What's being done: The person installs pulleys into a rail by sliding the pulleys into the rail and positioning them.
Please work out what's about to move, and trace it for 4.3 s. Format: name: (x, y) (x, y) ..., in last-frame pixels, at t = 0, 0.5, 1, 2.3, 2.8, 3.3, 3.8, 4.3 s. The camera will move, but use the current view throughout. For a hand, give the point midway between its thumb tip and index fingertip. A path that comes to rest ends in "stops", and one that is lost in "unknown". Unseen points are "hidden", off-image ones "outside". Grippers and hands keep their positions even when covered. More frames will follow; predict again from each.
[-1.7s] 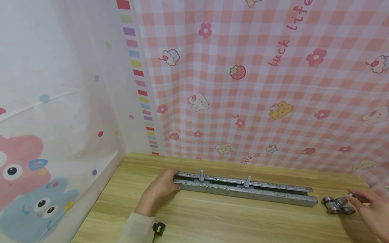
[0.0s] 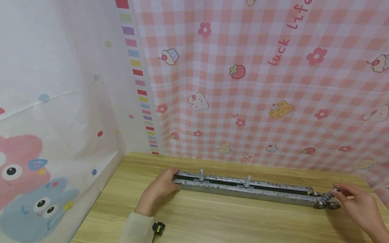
four-wheeled metal pulley with bolt: (326, 200) (324, 198) (322, 196) (313, 194) (309, 193) (302, 192) (297, 191) (294, 190)
right hand: (327, 184) (325, 181) (321, 181) (309, 181) (306, 182) (299, 181) (294, 181) (290, 180)

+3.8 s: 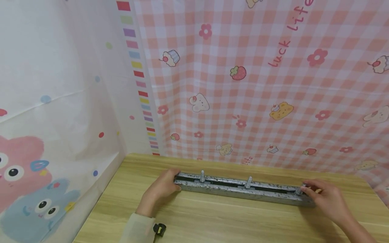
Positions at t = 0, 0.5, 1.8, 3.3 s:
four-wheeled metal pulley with bolt: (298, 192) (295, 192) (290, 191) hidden
right hand: (295, 182) (291, 181) (285, 181) unknown

